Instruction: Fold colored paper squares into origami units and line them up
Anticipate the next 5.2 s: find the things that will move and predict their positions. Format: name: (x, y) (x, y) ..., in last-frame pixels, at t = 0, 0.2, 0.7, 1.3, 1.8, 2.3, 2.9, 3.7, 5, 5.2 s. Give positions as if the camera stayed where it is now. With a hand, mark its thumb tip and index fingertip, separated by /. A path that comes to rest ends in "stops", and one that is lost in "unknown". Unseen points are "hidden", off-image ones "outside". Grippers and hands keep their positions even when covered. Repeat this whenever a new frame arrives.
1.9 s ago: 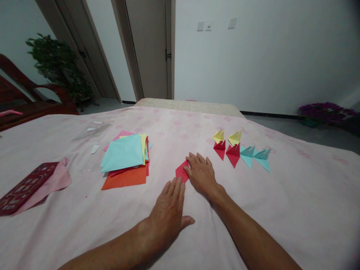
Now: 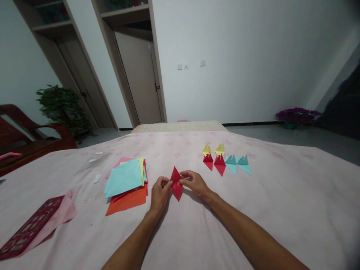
red origami unit: (177, 184) (174, 179) (171, 182) (173, 182) (177, 176) (179, 178) (178, 180) (174, 182) (178, 184) (178, 185)
right hand: (180, 180)/(180, 175) (178, 179)/(176, 177) (179, 181)/(181, 180) (178, 183)/(179, 183) (181, 177)/(181, 179) (181, 176)/(181, 177) (179, 178)/(180, 180) (176, 185)/(174, 180) (181, 184)/(180, 186) (181, 185)/(180, 187)

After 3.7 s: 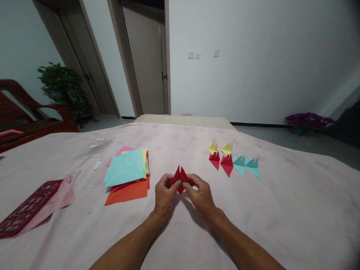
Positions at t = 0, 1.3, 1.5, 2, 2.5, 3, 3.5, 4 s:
red origami unit: (181, 179) (184, 182) (185, 182) (184, 189) (183, 191) (186, 194) (186, 197) (184, 196)
left hand: (181, 180)/(177, 181) (182, 180)/(179, 184) (181, 181)/(178, 183) (186, 183)/(185, 183) (186, 182)/(186, 183) (189, 187)/(190, 184) (191, 190)/(190, 190) (190, 189)/(190, 187)
right hand: (183, 183)/(181, 177) (188, 182)/(187, 184) (188, 183)/(186, 185) (188, 187)/(185, 188) (190, 181)/(191, 179) (190, 178)/(187, 175) (193, 182)/(189, 181) (192, 179)/(190, 178)

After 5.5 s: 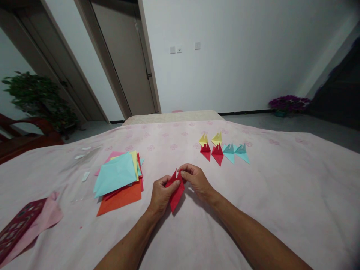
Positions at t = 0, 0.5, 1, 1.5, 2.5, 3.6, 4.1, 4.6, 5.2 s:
red origami unit: (176, 192) (177, 193) (176, 193) (178, 195) (179, 194) (183, 192) (183, 190) (184, 193) (178, 187)

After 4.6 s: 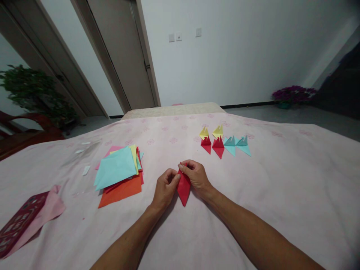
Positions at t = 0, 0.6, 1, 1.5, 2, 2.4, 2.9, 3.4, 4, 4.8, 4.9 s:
red origami unit: (184, 186) (178, 180) (176, 176) (172, 170) (174, 171) (172, 170) (171, 171) (171, 171) (172, 174) stops
left hand: (180, 175)/(179, 180) (174, 170)/(174, 174) (174, 167)/(173, 170) (174, 158)/(173, 163) (175, 158)/(177, 161) (176, 158)/(177, 163) (176, 159)/(175, 164) stops
right hand: (179, 166)/(181, 168) (178, 166)/(178, 167) (177, 169)/(178, 168) (176, 159)/(177, 162) (176, 155)/(173, 155) (176, 157)/(175, 157) (176, 155)/(176, 157) (178, 157)/(177, 157) (177, 157)/(177, 158) (177, 155)/(177, 159) (178, 154)/(177, 159)

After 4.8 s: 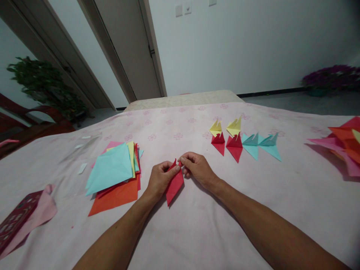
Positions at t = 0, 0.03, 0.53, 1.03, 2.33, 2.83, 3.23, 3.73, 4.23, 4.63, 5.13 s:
red origami unit: (175, 184) (175, 184) (175, 178) (183, 178) (183, 174) (183, 174) (183, 174) (179, 175) stops
bunch of creased green, yellow, orange and pink papers: (346, 146) (346, 146) (346, 146) (346, 146) hidden outside outside (331, 195) (255, 216) (255, 212) (255, 210)
left hand: (181, 166)/(177, 171) (180, 166)/(176, 171) (172, 158)/(167, 152) (187, 179)/(186, 162) (186, 179)/(184, 163) (186, 178)/(184, 163) (187, 179)/(185, 164) (231, 208)/(231, 181) (240, 212)/(237, 202) (239, 214)/(230, 197) (238, 214)/(231, 199)
right hand: (180, 158)/(180, 162) (181, 156)/(180, 162) (179, 174)/(175, 154) (183, 168)/(180, 159) unknown

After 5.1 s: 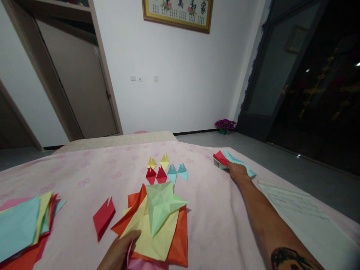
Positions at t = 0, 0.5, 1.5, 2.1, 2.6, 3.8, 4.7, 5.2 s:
bunch of creased green, yellow, orange and pink papers: (156, 224) (154, 230) (82, 267) outside outside outside outside outside
bunch of creased red and light blue papers: (231, 161) (162, 196) outside outside outside outside outside outside
left hand: (145, 233)/(146, 223) (143, 238)/(148, 222) (85, 269)/(97, 236) outside outside (22, 211)/(30, 200) (29, 212)/(37, 200) (16, 212)/(18, 204)
right hand: (231, 169)/(226, 165) (185, 201)/(172, 189) outside/(102, 252) (10, 238)/(25, 208) (11, 228)/(15, 220) outside/(7, 226) outside/(7, 233) (1, 236)/(9, 239)

